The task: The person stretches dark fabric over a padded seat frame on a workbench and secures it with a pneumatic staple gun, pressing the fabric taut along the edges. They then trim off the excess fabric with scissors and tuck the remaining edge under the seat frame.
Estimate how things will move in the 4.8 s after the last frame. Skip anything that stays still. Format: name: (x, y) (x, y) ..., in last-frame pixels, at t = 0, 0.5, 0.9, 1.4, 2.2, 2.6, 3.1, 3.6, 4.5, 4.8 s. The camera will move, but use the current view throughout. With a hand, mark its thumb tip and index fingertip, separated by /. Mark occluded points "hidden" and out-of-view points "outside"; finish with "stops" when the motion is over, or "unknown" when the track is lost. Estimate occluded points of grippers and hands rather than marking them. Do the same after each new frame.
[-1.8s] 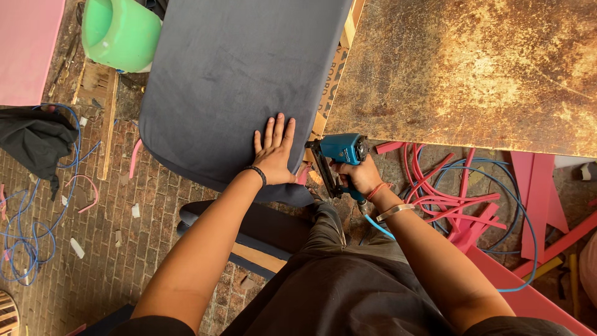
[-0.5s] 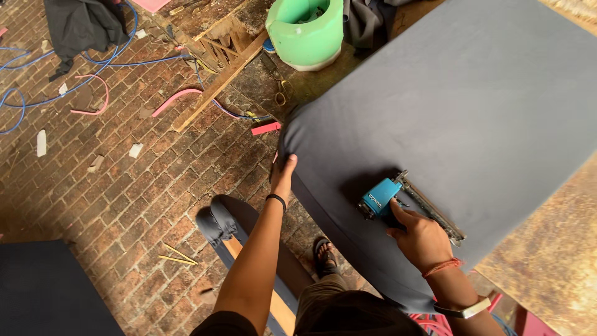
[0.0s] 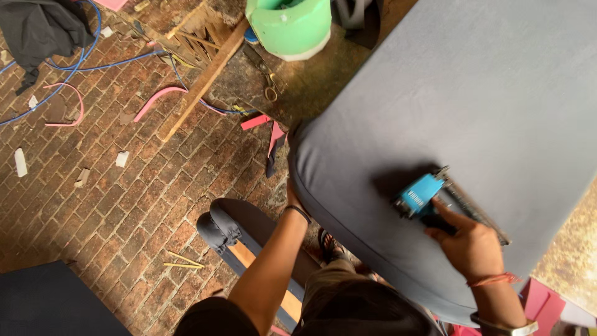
blue pneumatic staple gun: (440, 203) (490, 202) (481, 209) (421, 266) stops
padded seat covered in dark gray fabric: (448, 140) (475, 149) (445, 184) (427, 192) (422, 231) (437, 234) (424, 242) (415, 239) (424, 235) (428, 230)
left hand: (291, 167)/(313, 164) (316, 212)/(323, 216) (305, 174)/(317, 181) (332, 187)/(336, 185) (334, 206)/(343, 207) (334, 197)/(346, 200) (326, 207)/(327, 209) (324, 222)/(331, 229) (331, 232)/(333, 227) (330, 241)/(344, 226)
right hand: (427, 231)/(436, 200) (461, 215)/(481, 190) (449, 233)/(476, 219) (362, 215)/(390, 191) (370, 226)/(379, 220) (347, 280)/(361, 277) (336, 292)/(372, 307) (332, 251)/(341, 245) (333, 244)/(335, 247) (334, 241)/(338, 244)

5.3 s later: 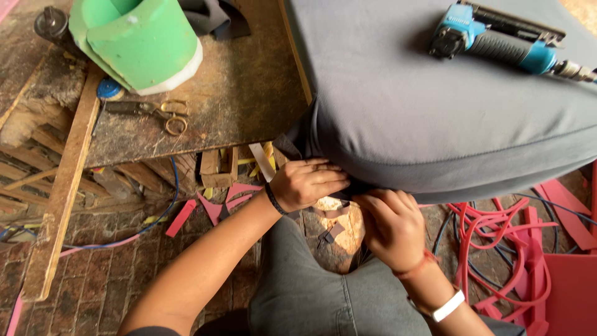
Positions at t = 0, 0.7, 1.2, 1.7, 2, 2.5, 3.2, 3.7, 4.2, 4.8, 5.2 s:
blue pneumatic staple gun: (496, 39) (496, 39) (496, 39) (496, 39) (496, 39) (496, 39) (512, 194) (455, 210) (437, 204) (483, 239) (558, 128)
padded seat covered in dark gray fabric: (434, 75) (488, 36) (498, 70) (496, 94) (490, 62) (451, 15) (467, 52) (475, 69) (474, 65) (463, 51) (428, 47)
left hand: (333, 185)/(344, 180) (413, 173)/(428, 169) (415, 166)/(428, 169) (431, 151)/(443, 158) (413, 172)/(415, 174) (406, 172)/(416, 170) (405, 169)/(420, 172) (390, 167)/(403, 174) (398, 170)/(393, 172) (403, 187)/(408, 178) (328, 158)/(331, 155)
right hand: (369, 210)/(364, 200) (557, 148)/outside (447, 178)/(448, 171) (473, 175)/(475, 170) (448, 181)/(452, 177) (538, 50)/outside (487, 250)/(506, 180) (447, 242)/(445, 194) (439, 230)/(437, 193) (461, 262)/(484, 219) (523, 160)/(551, 103)

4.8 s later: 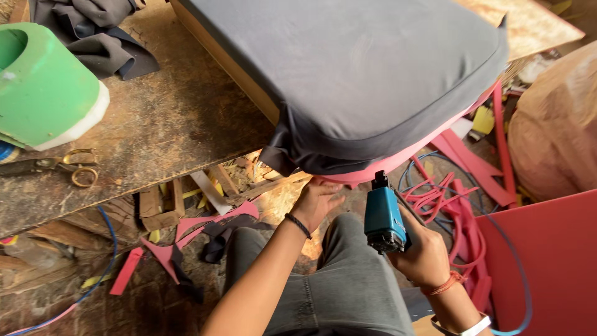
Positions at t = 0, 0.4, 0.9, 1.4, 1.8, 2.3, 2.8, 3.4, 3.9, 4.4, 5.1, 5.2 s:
blue pneumatic staple gun: (390, 219) (416, 116) (350, 58) (342, 60) (342, 60) (342, 60) (342, 60) (342, 60) (342, 60) (389, 130) (375, 173) (372, 172)
padded seat covered in dark gray fabric: (350, 61) (322, 61) (311, 65) (308, 54) (310, 55) (304, 59) (312, 72) (315, 76) (285, 39) (297, 57) (301, 73) (302, 72)
left hand: (331, 187)/(334, 177) (257, 174)/(260, 171) (302, 200)/(300, 185) (367, 189)/(374, 173) (375, 153)/(377, 147) (366, 160)/(365, 160) (354, 153)/(343, 154) (334, 157)/(343, 155) (331, 159)/(339, 152) (337, 163)/(340, 157) (330, 169)/(339, 162) (329, 172)/(338, 163)
right hand: (386, 244)/(394, 201) (407, 145)/(412, 96) (365, 81)/(367, 61) (416, 123)/(413, 129) (447, 130)/(439, 127) (378, 146)/(379, 139) (392, 136)/(378, 129) (371, 150)/(358, 143) (340, 81)/(343, 41) (397, 163)/(392, 115) (364, 186)/(375, 188) (363, 186)/(375, 187)

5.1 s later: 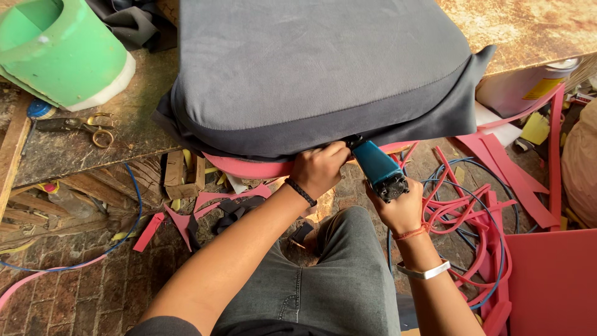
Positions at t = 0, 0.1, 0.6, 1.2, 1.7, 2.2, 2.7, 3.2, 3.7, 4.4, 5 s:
blue pneumatic staple gun: (381, 170) (378, 169) (376, 163) (376, 158) (376, 155) (369, 156) (344, 162) (340, 158) (307, 170) (302, 171) (289, 172)
left hand: (334, 160)/(343, 154) (333, 163)/(341, 155) (270, 157)/(275, 152) (288, 128)/(284, 133) (292, 134)/(293, 135) (290, 142)/(298, 139) (293, 156)/(301, 146) (275, 144)/(284, 139) (260, 158)/(270, 151) (257, 154)/(255, 137) (265, 165)/(259, 144)
right hand: (365, 182)/(378, 185) (365, 181)/(378, 184) (359, 176)/(362, 178) (359, 164)/(360, 164) (360, 164)/(358, 156) (351, 164)/(354, 161) (329, 174)/(341, 176) (325, 172)/(333, 171) (305, 187)/(312, 163) (307, 197)/(307, 159) (288, 192)/(290, 162)

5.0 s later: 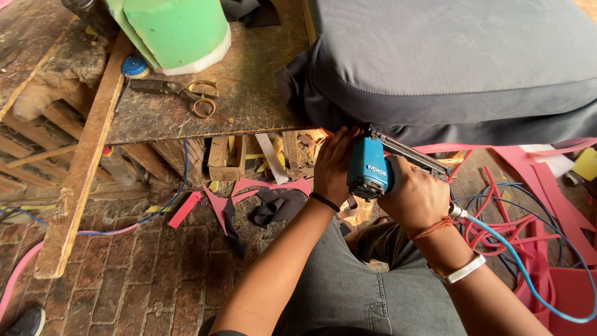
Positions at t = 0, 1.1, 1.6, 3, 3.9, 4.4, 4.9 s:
blue pneumatic staple gun: (387, 168) (401, 190) (422, 204) (491, 220) (409, 40) (396, 59) (402, 36)
padded seat covered in dark gray fabric: (448, 51) (445, 44) (462, 53) (432, 16) (395, 28) (387, 33) (388, 63)
left hand: (359, 158)/(360, 135) (342, 155)/(344, 116) (375, 167)/(397, 135) (410, 147)/(406, 149) (381, 185)/(376, 174) (422, 134)/(402, 89) (402, 116)/(396, 87)
right hand: (384, 189)/(392, 158) (392, 219)/(405, 179) (410, 226)/(422, 199) (464, 233)/(473, 234) (389, 78)/(391, 13) (390, 101)/(387, 39) (507, 98)/(501, 95)

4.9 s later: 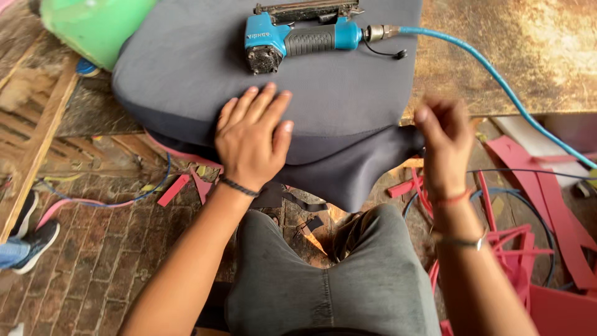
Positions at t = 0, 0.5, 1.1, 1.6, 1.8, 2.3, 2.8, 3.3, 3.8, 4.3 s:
blue pneumatic staple gun: (303, 35) (303, 35) (303, 35) (303, 35) (303, 35) (303, 35) (303, 35) (303, 35) (303, 35) (285, 27)
padded seat covered in dark gray fabric: (275, 65) (279, 62) (277, 64) (277, 67) (274, 68) (269, 58) (278, 52) (282, 30) (279, 6) (287, 3)
left hand: (289, 121)/(286, 91) (349, 151)/(342, 98) (365, 155)/(360, 89) (301, 160)/(313, 111) (294, 159)/(298, 91) (349, 158)/(367, 86) (355, 147)/(368, 82) (385, 112)/(386, 84) (393, 100)/(382, 90) (383, 106)/(376, 73)
right hand: (414, 106)/(416, 101) (396, 163)/(389, 138) (376, 142)/(368, 133) (382, 134)/(375, 131) (383, 136)/(378, 136) (381, 134)/(372, 126) (410, 110)/(387, 131) (400, 102)/(382, 106) (395, 85)/(393, 96) (284, 63)/(281, 7)

